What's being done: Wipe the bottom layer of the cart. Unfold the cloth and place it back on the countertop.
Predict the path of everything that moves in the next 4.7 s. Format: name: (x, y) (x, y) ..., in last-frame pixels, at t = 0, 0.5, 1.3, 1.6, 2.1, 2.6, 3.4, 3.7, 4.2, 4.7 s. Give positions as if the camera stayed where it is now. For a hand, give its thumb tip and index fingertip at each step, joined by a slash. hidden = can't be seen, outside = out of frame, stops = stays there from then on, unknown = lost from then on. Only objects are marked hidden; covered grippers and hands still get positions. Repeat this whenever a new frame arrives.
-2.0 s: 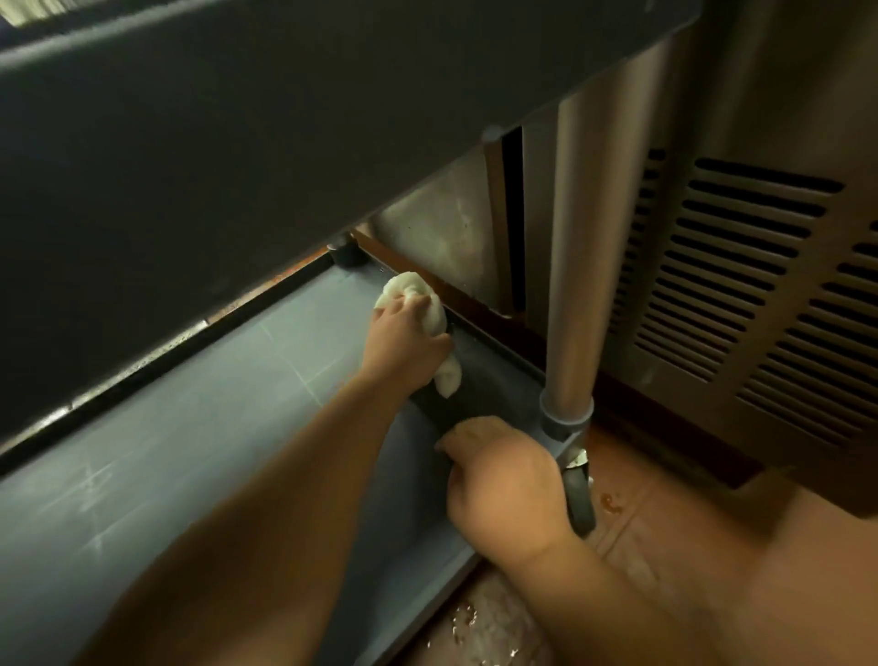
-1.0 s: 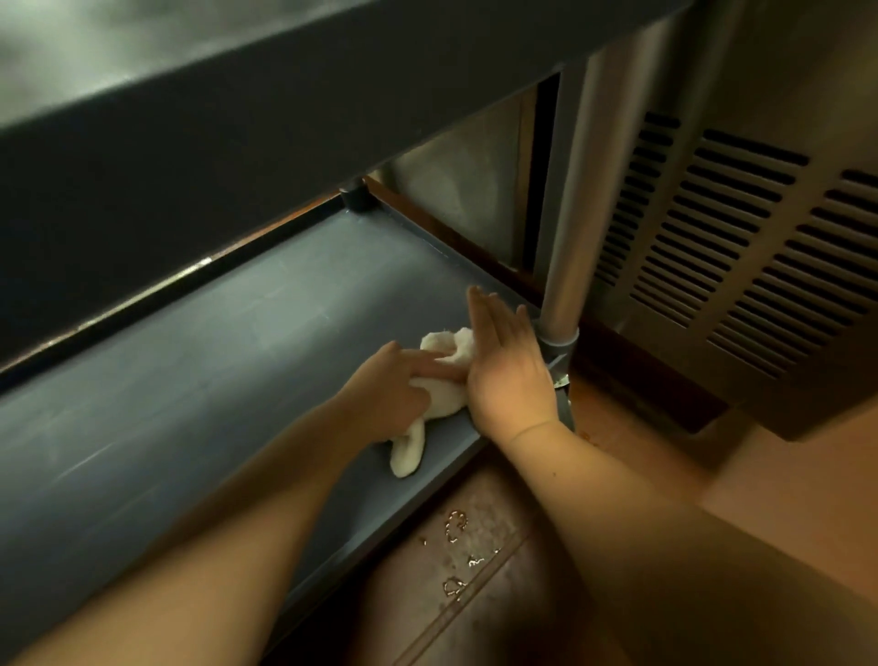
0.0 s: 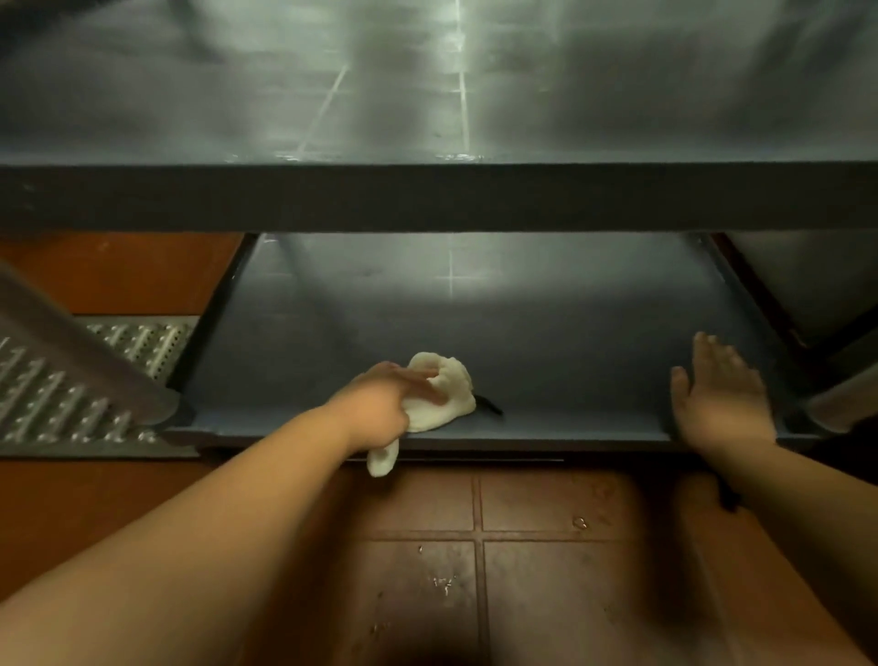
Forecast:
white cloth with black loop: (428, 398) (444, 393) (342, 386) (513, 391) (449, 390) (439, 399) hidden hidden hidden hidden
left hand: (440, 406)/(447, 396) (443, 421)/(444, 382) (360, 407)/(351, 394) (530, 418)/(531, 390) (445, 420)/(447, 387) (419, 386)/(414, 356) unknown
right hand: (677, 368)/(706, 340) (468, 409)/(471, 364) (479, 403)/(488, 357) (582, 414)/(594, 370) (541, 426)/(548, 372) (471, 431)/(458, 351) unknown

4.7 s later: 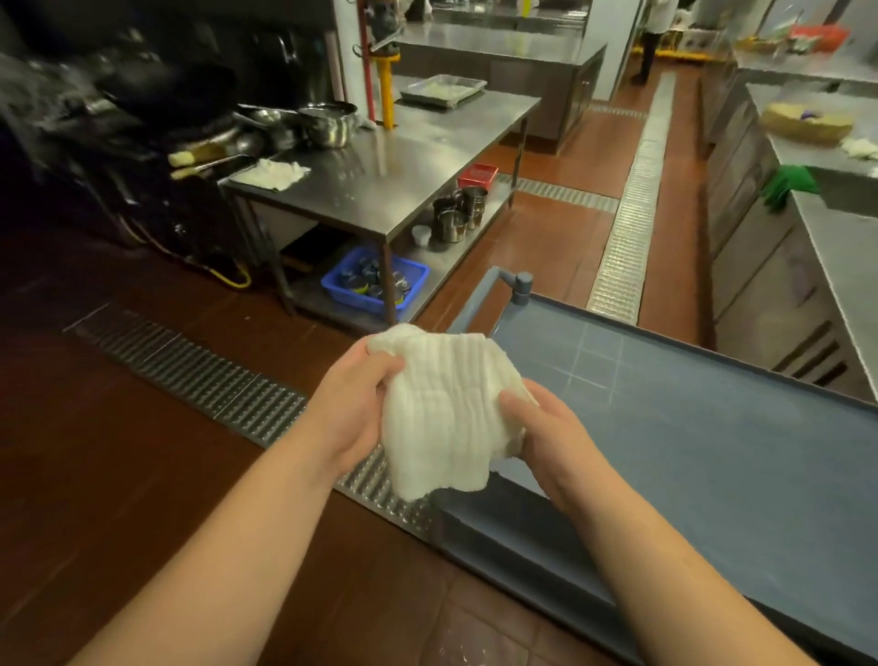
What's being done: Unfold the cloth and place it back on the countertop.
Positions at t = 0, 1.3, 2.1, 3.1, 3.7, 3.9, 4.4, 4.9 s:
white cloth with black loop: (444, 409) (248, 280) (292, 191) (339, 192) (337, 189) (336, 182) (352, 177) (355, 187)
left hand: (401, 365)/(414, 342) (200, 273)/(209, 267) (259, 171)/(264, 169) (312, 181)/(313, 179) (310, 185)/(304, 181) (315, 166)/(314, 169) (340, 149)/(345, 152) (316, 188)/(316, 186)
right hand: (501, 390)/(485, 380) (293, 258)/(289, 246) (331, 201)/(329, 190) (363, 202)/(371, 209) (363, 203)/(365, 203) (369, 194)/(372, 196) (394, 172)/(399, 174) (364, 208)/(366, 211)

